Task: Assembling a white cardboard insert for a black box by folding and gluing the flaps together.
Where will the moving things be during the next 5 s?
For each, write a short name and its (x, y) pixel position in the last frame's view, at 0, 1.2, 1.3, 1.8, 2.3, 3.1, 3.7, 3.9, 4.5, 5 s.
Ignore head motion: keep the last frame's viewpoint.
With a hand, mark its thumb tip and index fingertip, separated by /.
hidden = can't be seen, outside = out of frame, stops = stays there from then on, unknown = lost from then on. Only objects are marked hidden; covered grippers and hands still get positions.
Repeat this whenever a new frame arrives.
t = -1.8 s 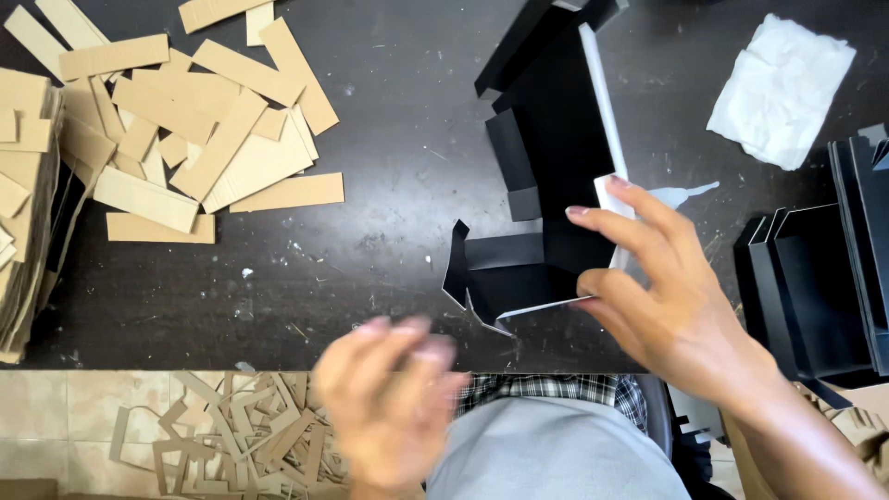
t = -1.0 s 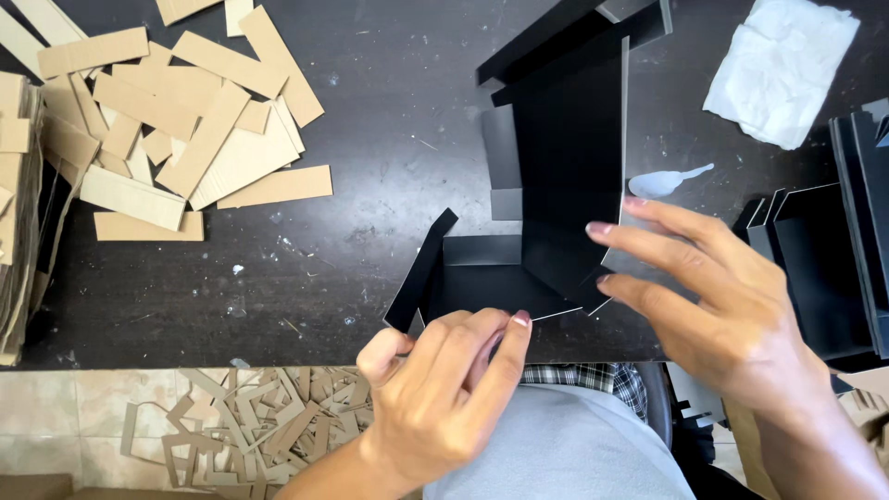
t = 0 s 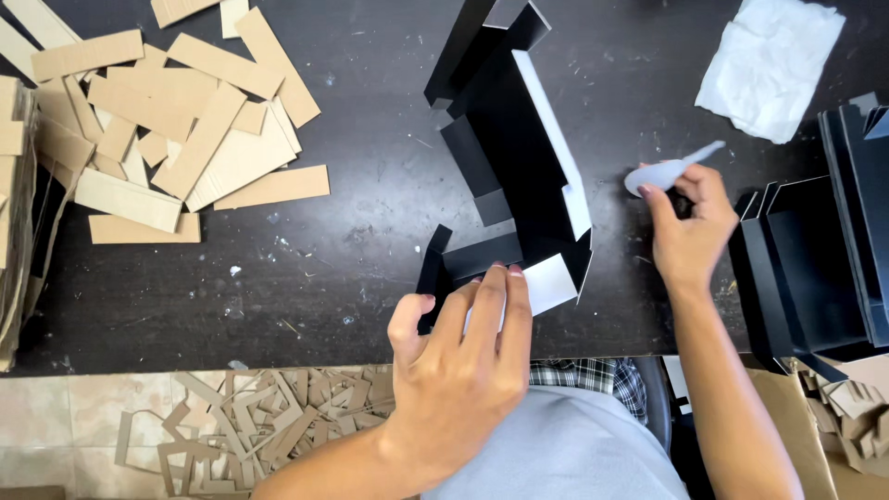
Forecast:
black and white cardboard box blank: (528, 181) (514, 189) (514, 189) (513, 191) (511, 190) (513, 186) (513, 184) (509, 185) (511, 200) (515, 207)
small translucent glue bottle: (664, 174) (637, 348) (636, 348) (637, 349) (641, 353) (689, 331) (633, 184) (633, 182) (625, 189) (625, 189)
left hand: (494, 290)/(510, 285) (505, 289)/(516, 296) (505, 290)/(515, 297) (504, 291)/(516, 297) (500, 287)/(514, 292) (509, 294)/(505, 279) (498, 286)/(503, 275) (492, 281)/(501, 276) (498, 290)/(513, 283) (521, 289)/(536, 274)
right hand: (647, 189)/(666, 176) (633, 343)/(659, 330) (632, 343)/(659, 330) (635, 348)/(659, 331) (640, 357)/(665, 337) (687, 347)/(688, 316) (628, 196)/(636, 183) (628, 201)/(643, 166) (580, 309)/(581, 295) (584, 310)/(572, 292)

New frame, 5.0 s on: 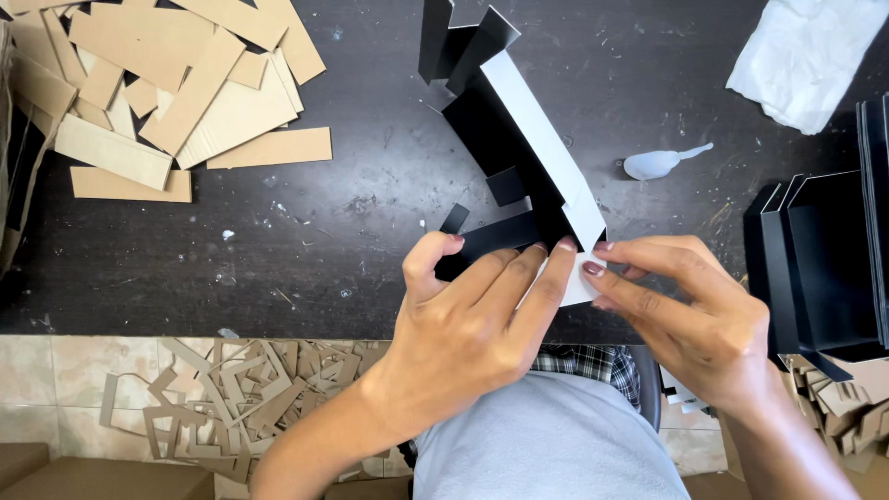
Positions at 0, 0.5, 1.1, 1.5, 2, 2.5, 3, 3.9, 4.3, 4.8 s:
black and white cardboard box blank: (539, 175) (538, 174) (530, 179) (520, 188) (478, 197) (453, 236) (456, 230) (443, 219) (527, 218) (548, 201)
left hand: (542, 264)/(559, 248) (549, 270)/(574, 246) (547, 309)/(555, 282) (517, 318)/(545, 288) (572, 303)/(582, 279) (582, 278)/(579, 289) (569, 256)/(586, 260) (492, 284)/(501, 255) (531, 266)/(546, 292) (496, 338)/(497, 311)
right hand: (601, 291)/(592, 271) (602, 289)/(589, 274) (578, 299)/(581, 275) (583, 310)/(579, 286) (590, 301)/(600, 295) (593, 295)/(611, 267) (582, 321)/(599, 254) (550, 308)/(564, 241) (539, 336)/(539, 285) (685, 309)/(805, 222)

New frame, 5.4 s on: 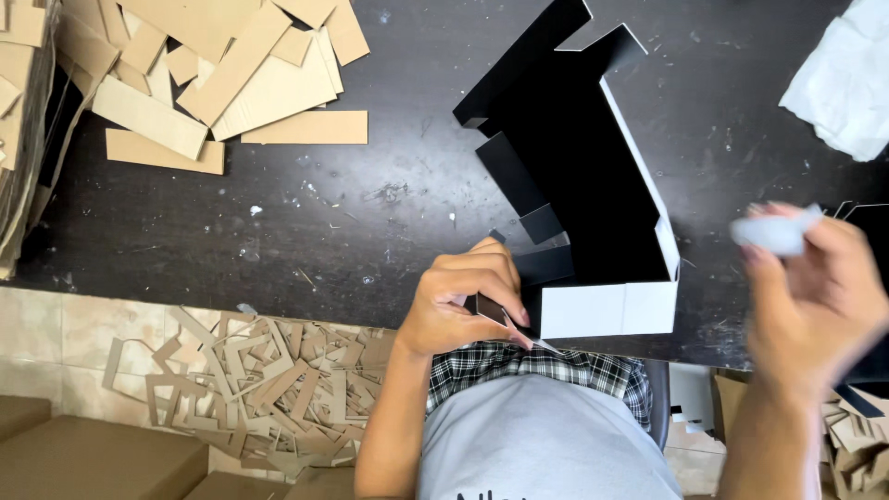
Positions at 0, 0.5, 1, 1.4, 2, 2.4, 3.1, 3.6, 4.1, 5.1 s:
black and white cardboard box blank: (586, 199) (592, 200) (587, 203) (587, 200) (586, 199) (585, 200) (603, 196) (601, 195) (586, 193) (572, 187)
small translucent glue bottle: (775, 232) (702, 355) (671, 351) (667, 350) (663, 352) (673, 354) (787, 222) (745, 196) stops
left hand: (535, 346)/(522, 323) (532, 337)/(525, 323) (525, 335)/(520, 322) (521, 331)/(519, 319) (519, 327)/(516, 318) (516, 326)/(514, 317) (514, 325)/(516, 313) (509, 316)/(511, 309) (510, 319)/(513, 301) (497, 312)/(493, 300)
right hand: (747, 240)/(780, 216) (732, 350)/(729, 340) (743, 342)/(695, 336) (731, 341)/(693, 334) (698, 348)/(683, 336) (734, 350)/(697, 338) (758, 238)/(790, 222) (733, 227)/(779, 185) (604, 331)/(629, 299) (579, 309)/(579, 306)

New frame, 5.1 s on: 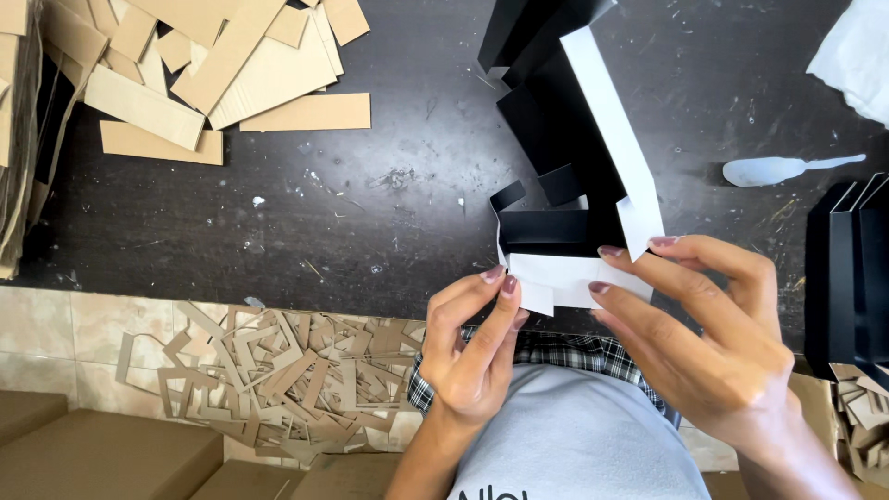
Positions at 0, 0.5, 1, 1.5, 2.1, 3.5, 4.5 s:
black and white cardboard box blank: (594, 167) (584, 165) (591, 162) (590, 164) (587, 166) (520, 167) (497, 177)
left hand: (515, 300)/(512, 288) (506, 292)/(510, 282) (510, 291)/(519, 283) (535, 327)/(490, 215) (549, 311)/(608, 244) (520, 275)/(524, 262) (511, 323)/(410, 237)
right hand: (604, 295)/(604, 292) (595, 291)/(592, 285) (590, 290)/(571, 288) (601, 296)/(559, 297) (603, 317)/(563, 310) (549, 286)/(535, 240) (550, 275)/(539, 290)

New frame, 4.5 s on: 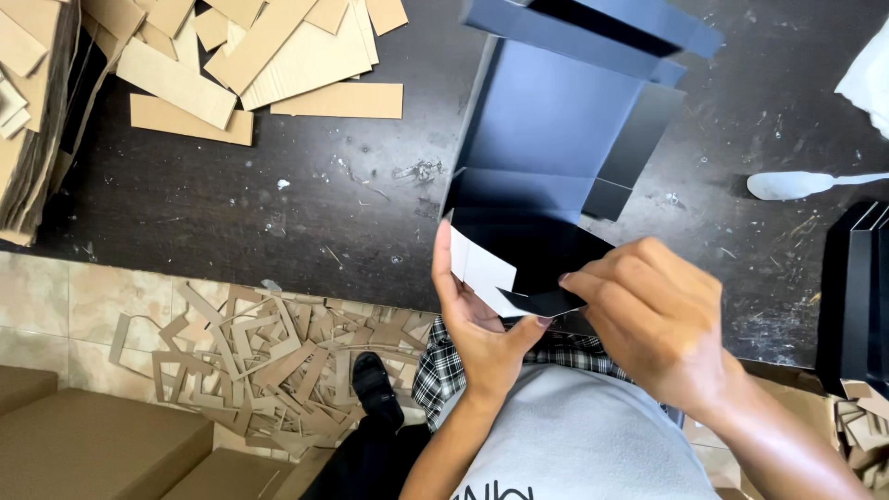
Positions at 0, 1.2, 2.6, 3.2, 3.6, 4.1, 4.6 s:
black and white cardboard box blank: (539, 169) (543, 168) (557, 153) (546, 199) (509, 159) (541, 158) (539, 164)
small translucent glue bottle: (799, 185) (799, 185) (799, 185) (799, 185) (799, 185) (806, 197) (788, 305)
left hand: (546, 314)/(441, 226) (554, 298)/(457, 246) (505, 269)/(500, 281) (513, 323)/(502, 239) (561, 312)/(579, 260) (625, 273)/(617, 228) (628, 273)/(613, 235)
right hand: (587, 269)/(575, 283) (594, 277)/(592, 284) (614, 298)/(610, 265) (681, 314)/(662, 284) (837, 241)/outside (769, 204)/(801, 181) (801, 298)/(826, 288)

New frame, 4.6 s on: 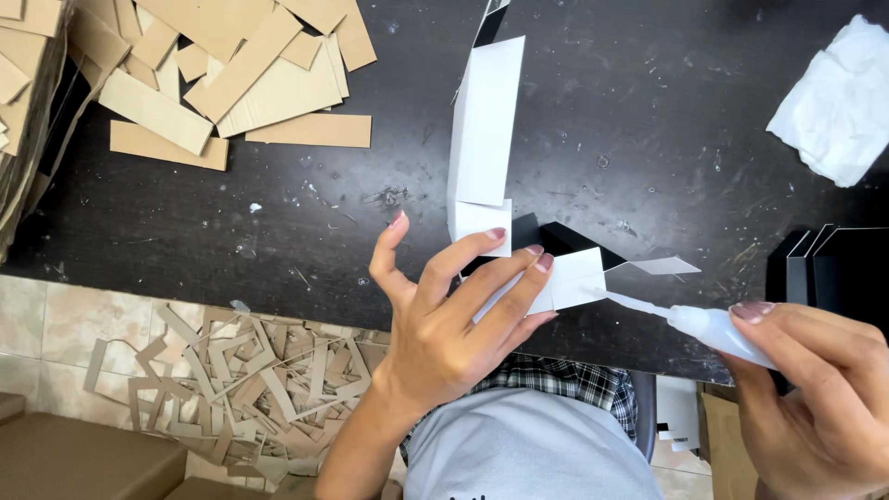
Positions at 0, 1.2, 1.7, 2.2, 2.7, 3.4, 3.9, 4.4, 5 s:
black and white cardboard box blank: (479, 197) (477, 204) (477, 205) (468, 196) (467, 191) (461, 197) (478, 207) (495, 210) (502, 207)
small translucent glue bottle: (714, 331) (695, 338) (692, 340) (775, 305) (683, 199) stops
left hand: (560, 299)/(546, 264) (555, 301)/(540, 268) (553, 299)/(538, 270) (548, 298)/(530, 264) (544, 297)/(529, 261) (540, 298)/(520, 271) (545, 316)/(534, 284) (554, 310)/(546, 291) (560, 315)/(548, 287)
right hand: (727, 324)/(746, 315) (730, 336)/(724, 327) (742, 333)/(721, 326) (760, 309)/(792, 282) (663, 207)/(678, 197) (655, 281)/(634, 282) (632, 314)/(603, 303) (632, 322)/(610, 311) (629, 326)/(610, 309)

